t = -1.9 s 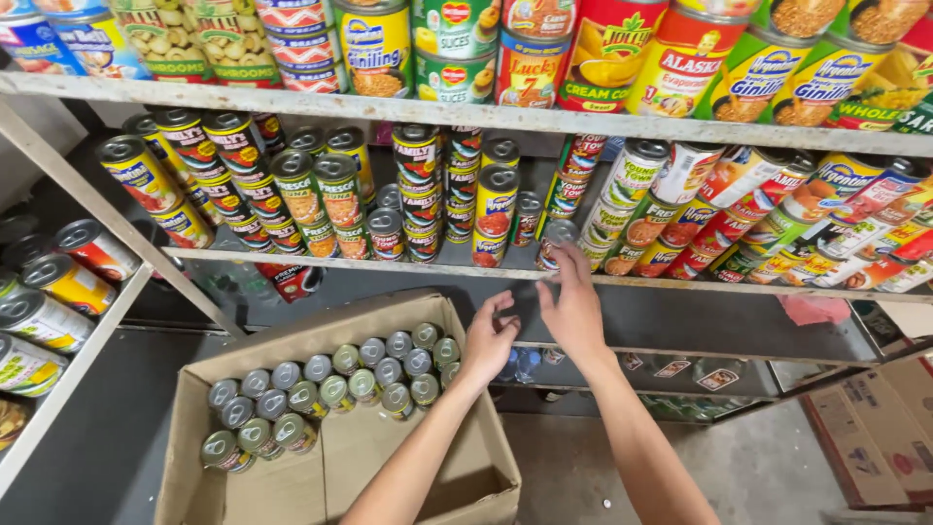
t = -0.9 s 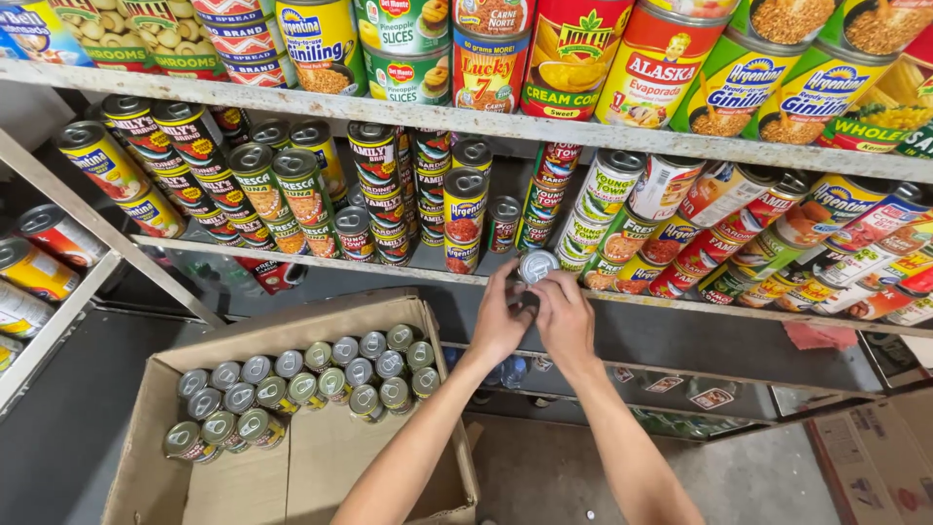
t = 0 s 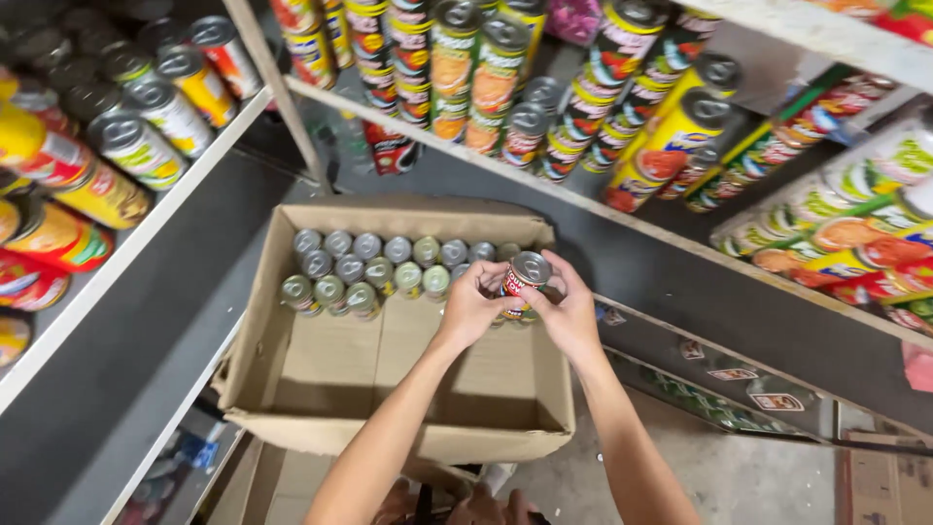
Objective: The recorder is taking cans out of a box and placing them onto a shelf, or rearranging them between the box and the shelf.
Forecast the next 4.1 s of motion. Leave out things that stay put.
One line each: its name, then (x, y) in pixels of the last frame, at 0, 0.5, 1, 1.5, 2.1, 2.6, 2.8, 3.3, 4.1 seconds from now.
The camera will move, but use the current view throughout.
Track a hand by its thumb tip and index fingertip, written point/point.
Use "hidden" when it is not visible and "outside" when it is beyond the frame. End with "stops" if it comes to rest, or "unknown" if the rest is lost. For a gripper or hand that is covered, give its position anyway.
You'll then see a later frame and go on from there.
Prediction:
red Young's Town can with silver lid: (523, 281) (420, 289) (413, 313) (403, 309) (399, 309) (404, 309) stops
left hand: (522, 301)/(509, 268) (416, 307)/(400, 278) (406, 326)/(413, 320) (385, 306)/(398, 313) (380, 310)/(398, 315) (392, 315)/(412, 320) (419, 322)/(435, 326) (558, 290)/(575, 289) (792, 201)/(781, 135)
right hand: (522, 291)/(539, 253) (413, 305)/(431, 269) (404, 328)/(412, 293) (396, 322)/(418, 298) (395, 321)/(408, 300) (408, 325)/(418, 304) (426, 328)/(430, 315) (574, 302)/(577, 289) (795, 203)/(834, 165)

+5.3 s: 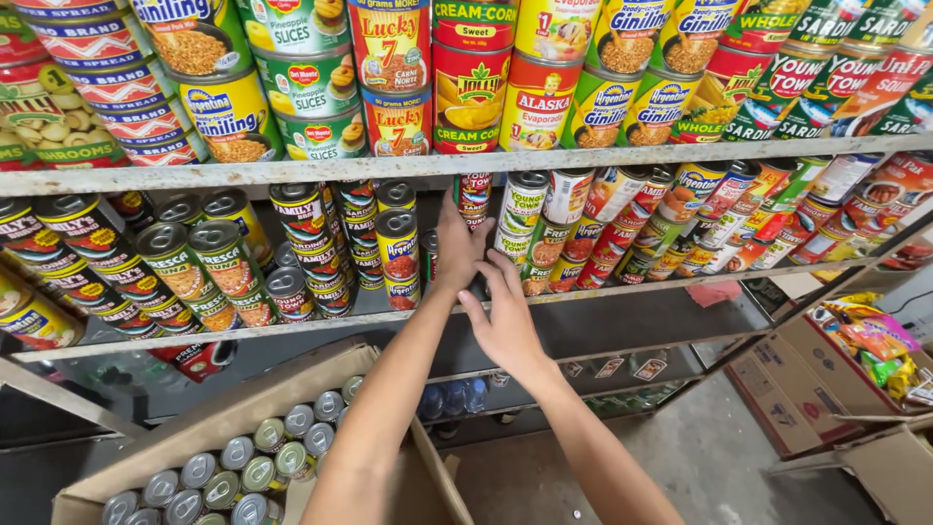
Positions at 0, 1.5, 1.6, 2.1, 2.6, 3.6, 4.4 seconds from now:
red Young's Town can with green stripe: (472, 191) (522, 223) (524, 241) (510, 307) (437, 380) (301, 488) (306, 493)
left hand: (491, 220)/(453, 181) (489, 238)/(453, 198) (491, 234)/(459, 200) (475, 259)/(465, 233) (441, 403)/(412, 367) (307, 520)/(312, 503) (312, 516)/(313, 507)
right hand: (462, 296)/(475, 264) (528, 248)/(543, 243) (534, 259)/(556, 253) (526, 306)/(539, 296) (444, 375)/(455, 359) (280, 514)/(274, 475) (299, 510)/(278, 485)

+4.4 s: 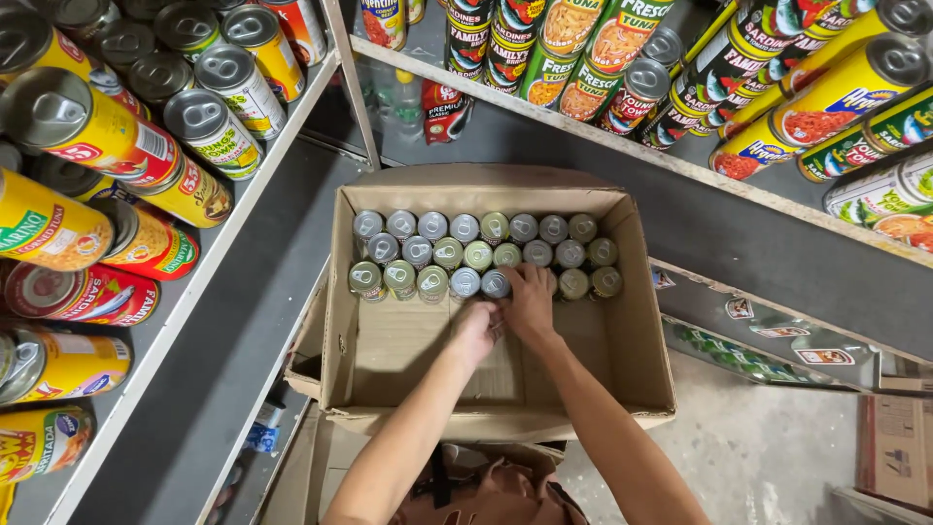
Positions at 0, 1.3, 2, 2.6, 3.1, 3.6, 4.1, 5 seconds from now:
small can with gold pull-tab lid: (545, 281) (538, 288) (521, 288) stops
small can with gold pull-tab lid: (573, 284) (573, 284) (573, 284) (551, 284) stops
small can with gold pull-tab lid: (605, 281) (605, 281) (605, 281) (605, 281) (593, 281) (584, 280) (592, 276) (592, 276)
left hand: (494, 305)/(496, 298) (500, 308)/(500, 303) (497, 303)/(502, 297) (498, 303)/(501, 298) (498, 303)/(502, 299) (498, 304)/(495, 299) (582, 284)/(584, 270) (890, 152)/(868, 129)
right hand: (508, 298)/(501, 269) (543, 315)/(537, 289) (527, 305)/(526, 292) (543, 299)/(557, 282) (596, 292)/(601, 262) (589, 295)/(592, 262) (721, 277)/(729, 259) (932, 135)/outside

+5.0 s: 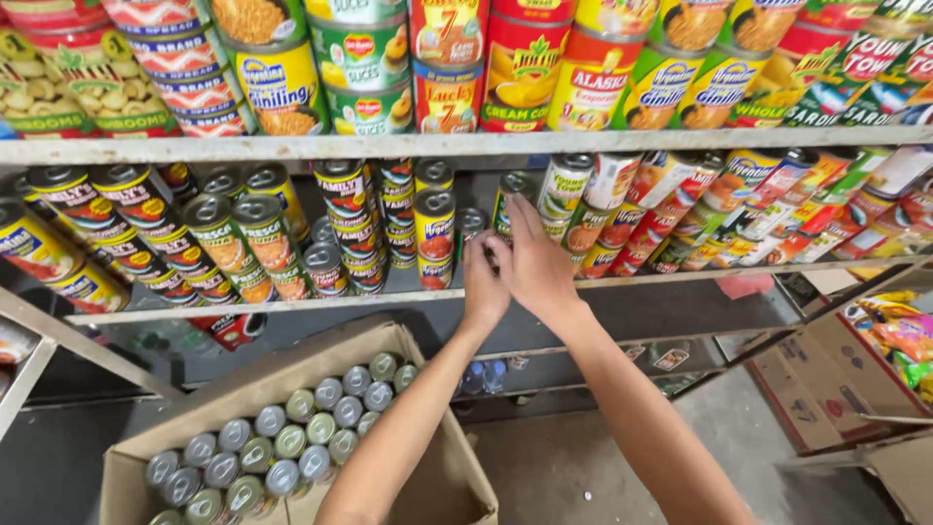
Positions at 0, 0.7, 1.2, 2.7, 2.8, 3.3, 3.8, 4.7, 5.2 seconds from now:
green Young's Town can with gold lid: (513, 198) (511, 191) (505, 205) (416, 443) (414, 443) (422, 445) (435, 438) (433, 438) hidden
left hand: (506, 244)/(495, 231) (515, 218)/(490, 187) (511, 222)/(492, 195) (408, 482)/(401, 455) (412, 476)/(410, 453) (430, 472)/(431, 447) (431, 467)/(434, 439) (426, 465)/(429, 439) (455, 398)/(451, 366)
right hand: (495, 237)/(512, 196) (485, 229)/(518, 182) (486, 251)/(503, 208) (406, 460)/(415, 422) (407, 462)/(415, 424) (421, 465)/(429, 436) (441, 488)/(441, 442) (443, 495)/(435, 457) (475, 409)/(473, 387)

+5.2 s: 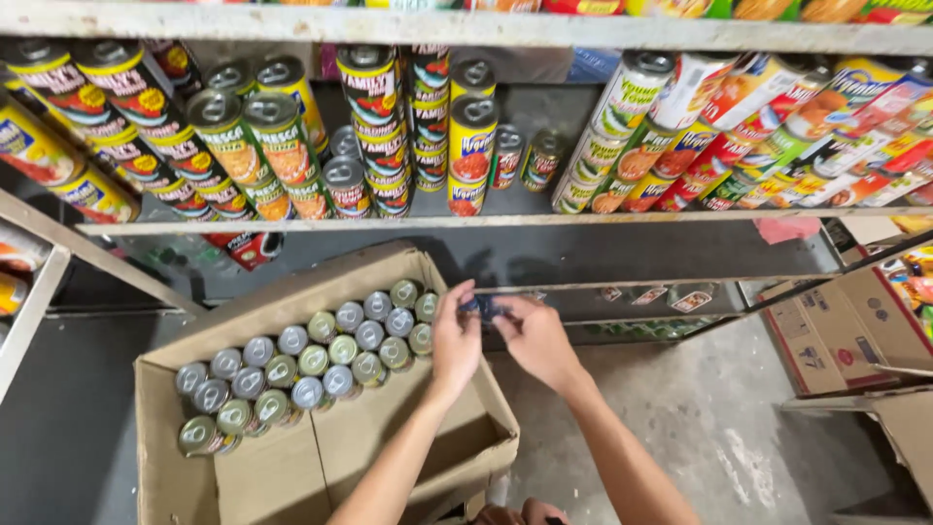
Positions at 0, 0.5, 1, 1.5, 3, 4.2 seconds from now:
green Young's Town can with gold lid: (542, 160) (542, 160) (539, 154) (548, 142) (533, 205) (447, 376)
left hand: (473, 315)/(471, 283) (542, 221)/(531, 182) (550, 195)/(521, 147) (550, 196)/(514, 168) (535, 223)/(526, 180) (436, 397)/(423, 354)
right hand: (495, 325)/(493, 304) (548, 215)/(548, 174) (526, 170)/(552, 121) (514, 162)/(553, 118) (537, 237)/(556, 209) (429, 398)/(436, 355)

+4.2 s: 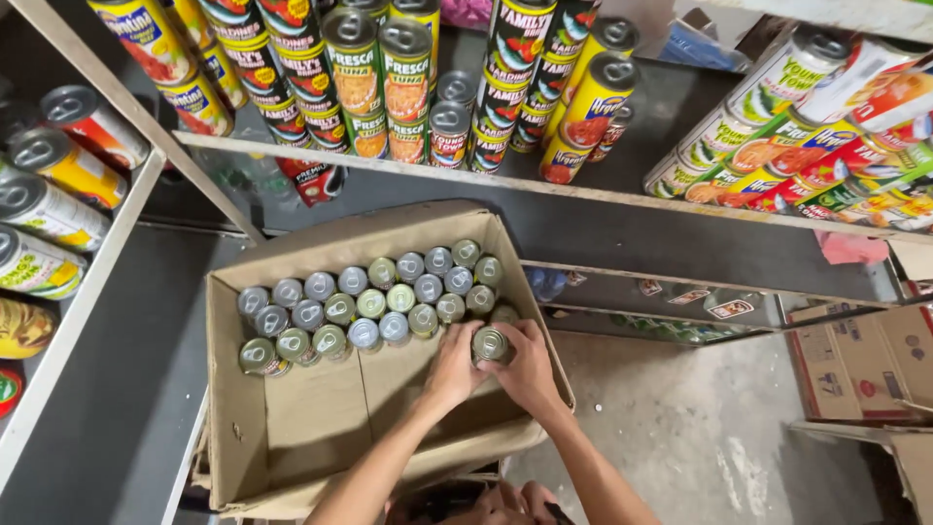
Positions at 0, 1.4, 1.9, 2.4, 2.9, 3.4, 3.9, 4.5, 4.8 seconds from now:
green Young's Town can with gold lid: (490, 347) (479, 331) (478, 333) (476, 331) (481, 337) hidden hidden hidden hidden
left hand: (487, 366)/(480, 322) (483, 350)/(474, 312) (486, 350)/(475, 321) (482, 349)/(475, 326) (486, 364)/(476, 321) (560, 308)/(541, 274) (628, 245)/(629, 200) (637, 205)/(642, 152) (655, 199)/(636, 136)
right hand: (482, 366)/(497, 325) (504, 377)/(511, 336) (506, 380)/(510, 338) (506, 382)/(508, 338) (503, 383)/(514, 334) (603, 269)/(616, 234) (627, 177)/(650, 130) (601, 141)/(653, 79) (602, 131)/(656, 76)

